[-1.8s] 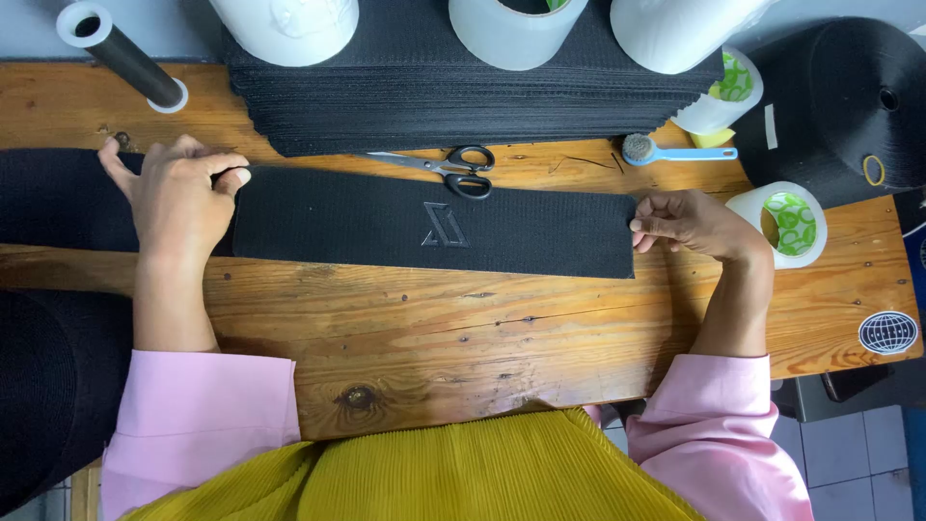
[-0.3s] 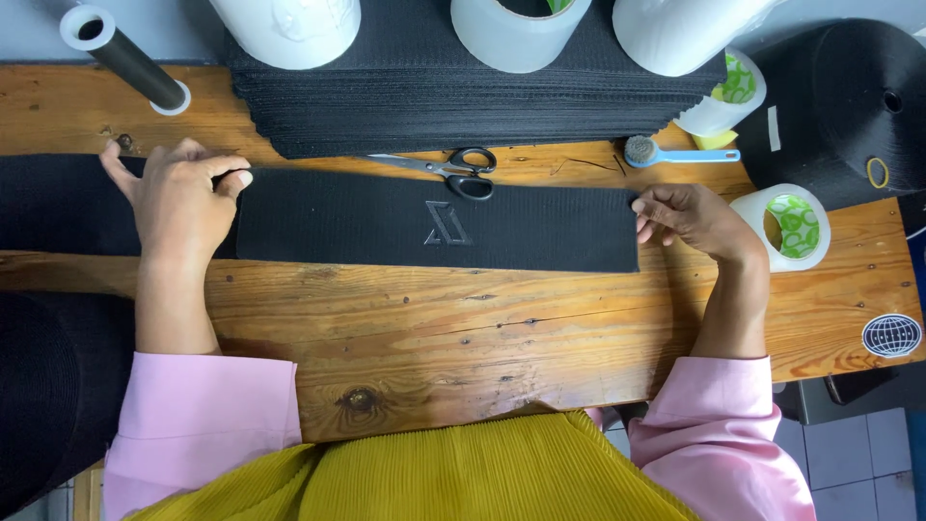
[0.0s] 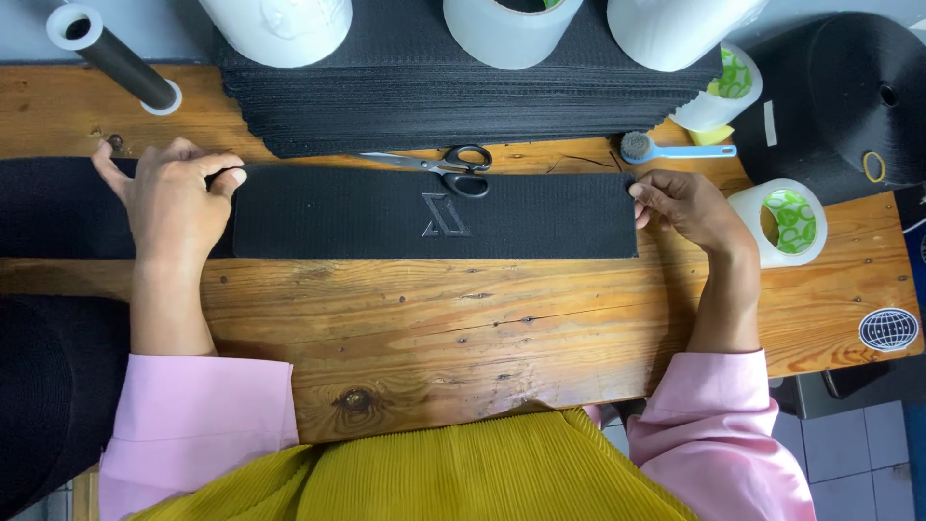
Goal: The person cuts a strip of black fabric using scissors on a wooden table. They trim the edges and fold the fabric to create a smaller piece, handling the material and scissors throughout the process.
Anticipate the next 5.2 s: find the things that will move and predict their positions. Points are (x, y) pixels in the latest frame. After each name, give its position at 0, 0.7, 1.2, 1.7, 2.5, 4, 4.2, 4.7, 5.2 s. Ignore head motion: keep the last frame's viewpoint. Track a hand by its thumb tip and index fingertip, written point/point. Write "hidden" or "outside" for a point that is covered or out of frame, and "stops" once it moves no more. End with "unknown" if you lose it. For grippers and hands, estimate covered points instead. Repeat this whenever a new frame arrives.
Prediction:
right hand: (636, 188)/(633, 205) (633, 195)/(640, 219) (631, 212)/(639, 228) (629, 212)/(641, 226) (628, 212)/(639, 229) (629, 224)/(642, 230) stops

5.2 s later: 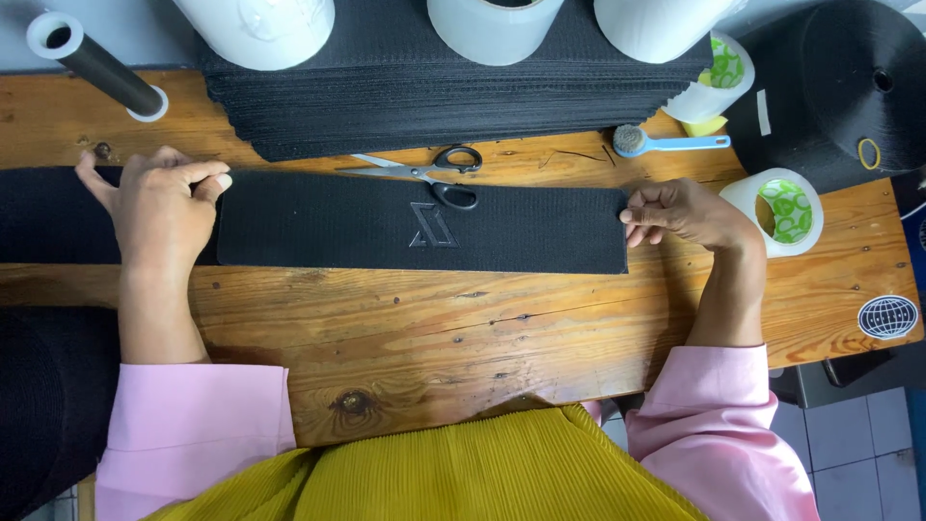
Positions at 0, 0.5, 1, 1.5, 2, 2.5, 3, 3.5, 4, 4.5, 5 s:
black fabric piece with logo: (422, 226) (424, 226) (445, 223) (488, 223) (505, 216) stops
long black fabric strip from roll: (62, 216) (64, 215) (63, 232) (124, 258) (146, 253) stops
left hand: (215, 179)/(222, 174) (213, 179)/(223, 174) (232, 186)/(251, 192) (297, 199)/(301, 202) (310, 199)/(320, 195) (312, 198)/(323, 191) (310, 198)/(328, 200) (310, 200)/(327, 202) (306, 198)/(330, 203) (300, 199)/(322, 206) (317, 196)/(324, 201)
right hand: (621, 218)/(634, 228) (621, 219)/(634, 227) (638, 206)/(646, 218) (676, 195)/(681, 207) (691, 188)/(695, 194) (690, 188)/(693, 193) (690, 188)/(693, 194) (690, 190)/(693, 196) (690, 187)/(690, 193) (687, 191)/(691, 198) (691, 188)/(694, 188)

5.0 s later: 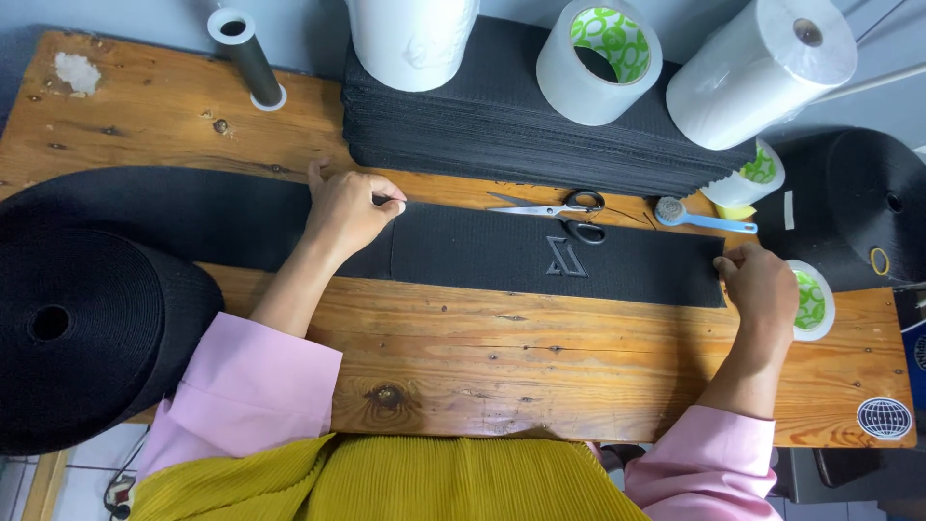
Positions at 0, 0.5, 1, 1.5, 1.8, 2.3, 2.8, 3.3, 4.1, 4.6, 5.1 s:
black fabric piece with logo: (557, 256) (558, 255) (555, 261) (560, 273) (559, 274) (559, 274) (572, 278) (596, 282) (618, 283) (613, 276) (599, 274)
long black fabric strip from roll: (237, 217) (239, 219) (233, 221) (230, 224) (231, 223) (231, 223) (243, 230) (265, 233) (288, 241) stops
left hand: (400, 201)/(403, 207) (402, 203)/(404, 208) (397, 210)/(402, 204) (402, 216)/(407, 213) (403, 216)/(406, 212) (403, 217)/(407, 216) (415, 222)/(420, 223) (438, 228)/(441, 228) (459, 233)/(462, 231) (447, 227)/(454, 222) (445, 223)/(452, 222)
right hand: (721, 263)/(723, 263) (737, 241)/(744, 237) (432, 285)/(422, 246) (432, 281)/(419, 243) (426, 287)/(408, 250) (424, 289)/(406, 251) (437, 299)/(419, 259) (460, 303)/(442, 262) (482, 304)/(464, 264) (487, 306)/(469, 265) (656, 233)/(648, 227)

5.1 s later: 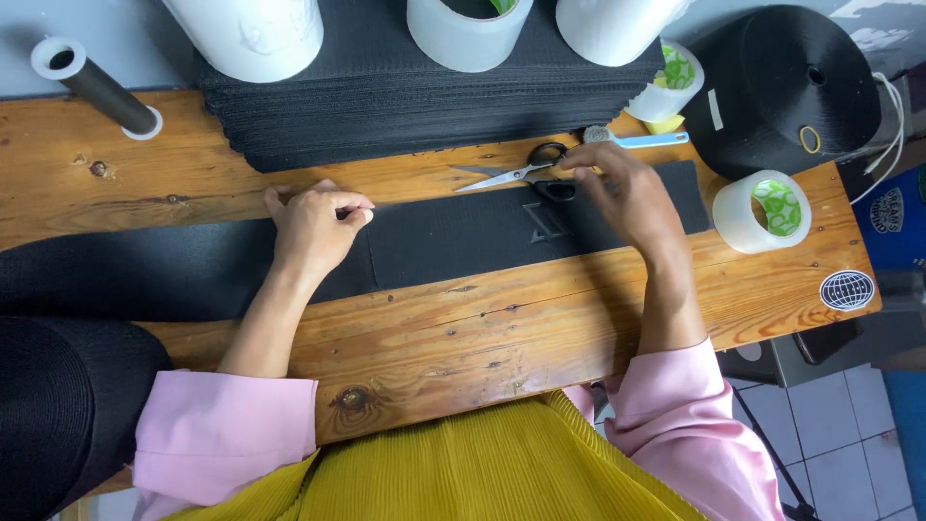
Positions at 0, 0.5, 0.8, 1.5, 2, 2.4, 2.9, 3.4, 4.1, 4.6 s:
long black fabric strip from roll: (191, 271) (175, 266) (170, 266) (163, 271) stops
black-handled scissors: (521, 174) (521, 174) (521, 174) (502, 166) (495, 160) stops
clear tape roll with green core: (762, 211) (762, 211) (762, 211) (762, 211) (762, 211) (757, 206) (755, 206) (747, 175) (645, 192) (648, 218)
left hand: (362, 213)/(370, 210) (343, 208)/(349, 202) (343, 208)/(349, 203) (341, 208)/(349, 203) (345, 207)/(350, 202) (346, 204)/(353, 208) (348, 207)/(355, 209) (345, 207)/(352, 209) stops
right hand: (571, 170)/(561, 166) (575, 169)/(577, 159) (581, 168)/(581, 158) (539, 198)/(538, 172) (550, 174)/(554, 158) (750, 190)/(790, 183) (727, 193)/(793, 191) (715, 182)/(763, 152) (609, 209)/(647, 162) (539, 168)/(540, 157)

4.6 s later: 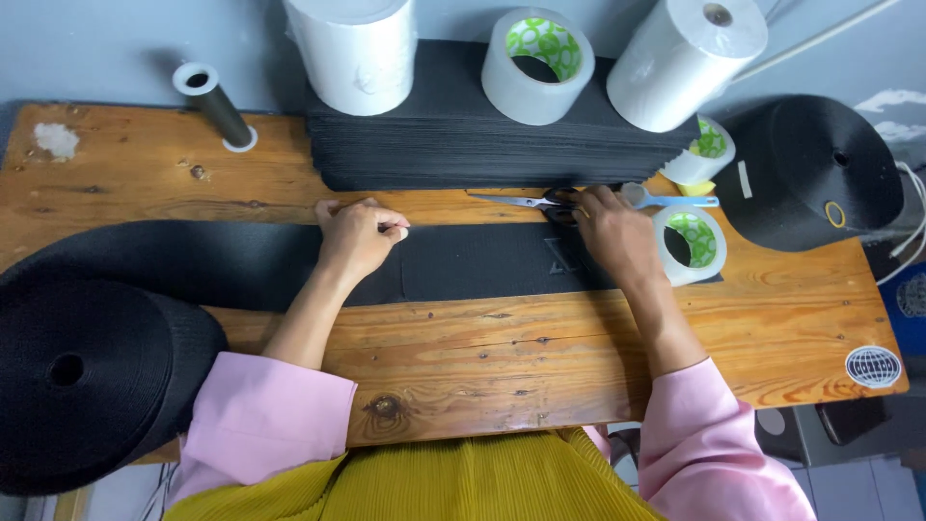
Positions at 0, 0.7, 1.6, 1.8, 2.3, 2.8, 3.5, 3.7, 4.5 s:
black fabric piece with logo: (556, 258) (549, 260) (612, 271) (624, 273) (605, 274) stops
long black fabric strip from roll: (239, 265) (234, 265) (285, 282) (296, 279) (301, 280) stops
black-handled scissors: (538, 203) (568, 204) (576, 235) (591, 235) (567, 243) (511, 232) (508, 237) stops
left hand: (396, 231)/(406, 228) (395, 233)/(404, 236) (445, 252)/(450, 250) (457, 252)/(463, 251) (459, 249)/(465, 251) (460, 247)/(465, 246) (457, 243)/(465, 250) (460, 246)/(463, 250) (465, 248)/(466, 255)
right hand: (578, 214)/(580, 205) (583, 234)/(595, 214) (553, 262)/(561, 253) (568, 262)/(572, 254) (541, 277)/(537, 269) (494, 257)/(482, 256) (494, 261)/(485, 260) stops

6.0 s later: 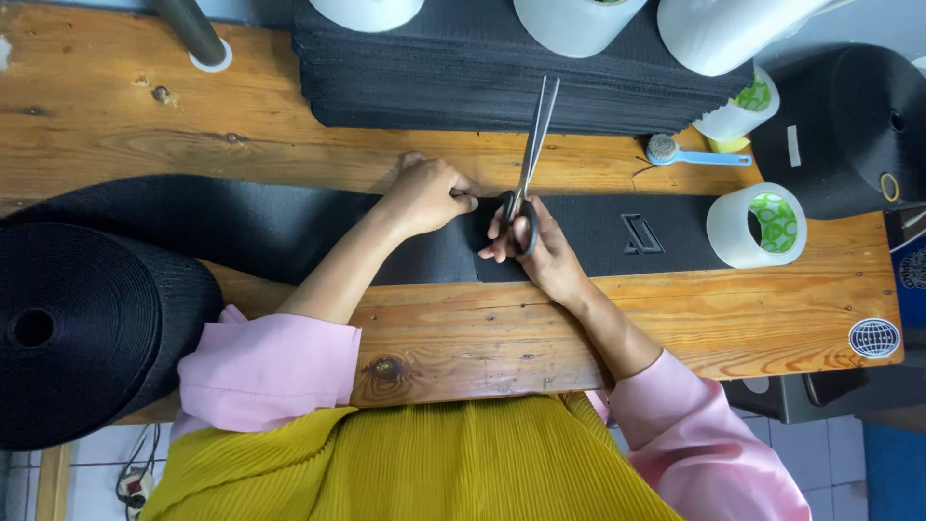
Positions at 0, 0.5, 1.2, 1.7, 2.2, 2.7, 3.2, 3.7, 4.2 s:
black-handled scissors: (524, 185) (511, 197) (515, 201) (516, 239) (510, 311) (504, 319) (503, 312) (515, 303) (613, 222)
right hand: (520, 220)/(500, 218) (498, 239)/(488, 232) (502, 245)/(493, 232) (521, 271)/(499, 276) (529, 339)/(497, 363) (519, 343)/(490, 368) (517, 335)/(489, 332) (532, 317)/(504, 348) (627, 258)/(576, 260)

